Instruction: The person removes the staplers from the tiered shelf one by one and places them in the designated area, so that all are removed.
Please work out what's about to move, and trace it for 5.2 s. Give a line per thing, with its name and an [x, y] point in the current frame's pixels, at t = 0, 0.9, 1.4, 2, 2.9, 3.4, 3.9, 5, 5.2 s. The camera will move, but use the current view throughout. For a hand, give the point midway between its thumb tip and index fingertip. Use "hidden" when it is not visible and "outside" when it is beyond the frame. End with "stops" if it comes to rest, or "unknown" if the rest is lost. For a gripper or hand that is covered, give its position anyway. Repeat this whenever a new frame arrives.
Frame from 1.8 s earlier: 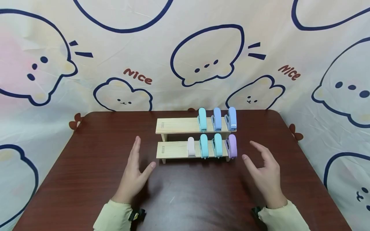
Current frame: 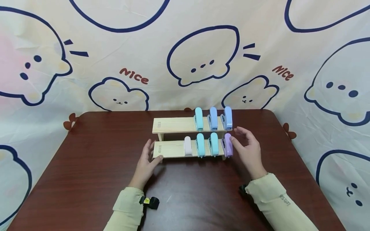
blue stapler: [228, 118] [228, 118] [227, 118] [227, 118] [231, 119] [235, 120] [238, 120] [239, 126] [239, 127]
right hand: [230, 131] [228, 120] [225, 115] [224, 114] [227, 115] [232, 115] [235, 116] [237, 122] [237, 123]

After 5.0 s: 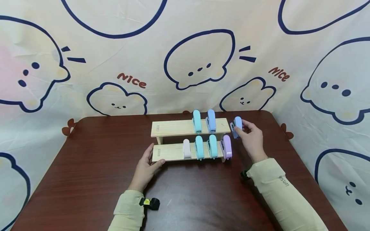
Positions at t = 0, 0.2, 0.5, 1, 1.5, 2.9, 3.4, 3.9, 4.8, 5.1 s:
blue stapler: [237, 127] [237, 128] [237, 130] [237, 132] [236, 134] [236, 137] [236, 137] stops
right hand: [235, 123] [235, 124] [235, 126] [234, 129] [232, 131] [233, 133] [233, 134] [236, 131] [235, 127] [234, 125]

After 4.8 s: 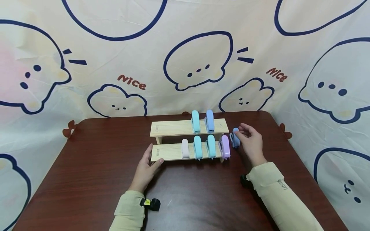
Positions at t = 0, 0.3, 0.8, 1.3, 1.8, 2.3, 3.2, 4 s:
right hand: [234, 127] [233, 125] [229, 122] [223, 120] [219, 119] [215, 119] [207, 117] [205, 117]

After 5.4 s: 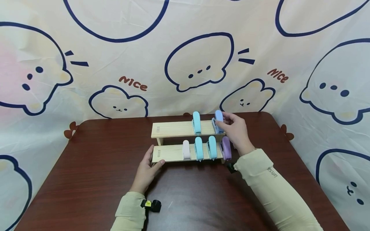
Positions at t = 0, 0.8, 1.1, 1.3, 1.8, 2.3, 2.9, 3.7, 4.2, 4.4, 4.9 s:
blue stapler: [218, 121] [223, 123] [225, 122] [227, 123] [231, 123] [235, 123] [241, 125] [245, 128] [248, 129] [248, 131] [247, 133]
right hand: [215, 117] [220, 118] [222, 117] [224, 118] [228, 118] [232, 118] [238, 120] [243, 122] [246, 124] [246, 125] [245, 129]

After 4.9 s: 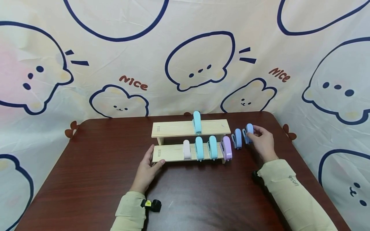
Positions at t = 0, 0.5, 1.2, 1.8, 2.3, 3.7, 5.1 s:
right hand: [247, 129] [247, 131] [245, 133] [245, 135] [248, 133] [240, 125] [226, 124]

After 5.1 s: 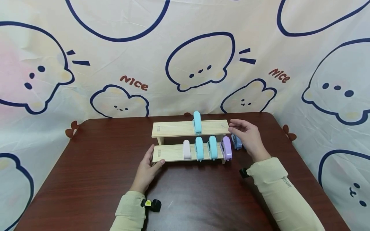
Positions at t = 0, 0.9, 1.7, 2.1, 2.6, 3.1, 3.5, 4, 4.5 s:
turquoise stapler: [197, 123] [197, 123] [197, 123] [197, 123] [197, 123] [197, 122] [199, 122] [204, 121] [210, 121]
right hand: [226, 124] [213, 124] [202, 122] [197, 120] [193, 118] [192, 119] [195, 118] [201, 117] [207, 116]

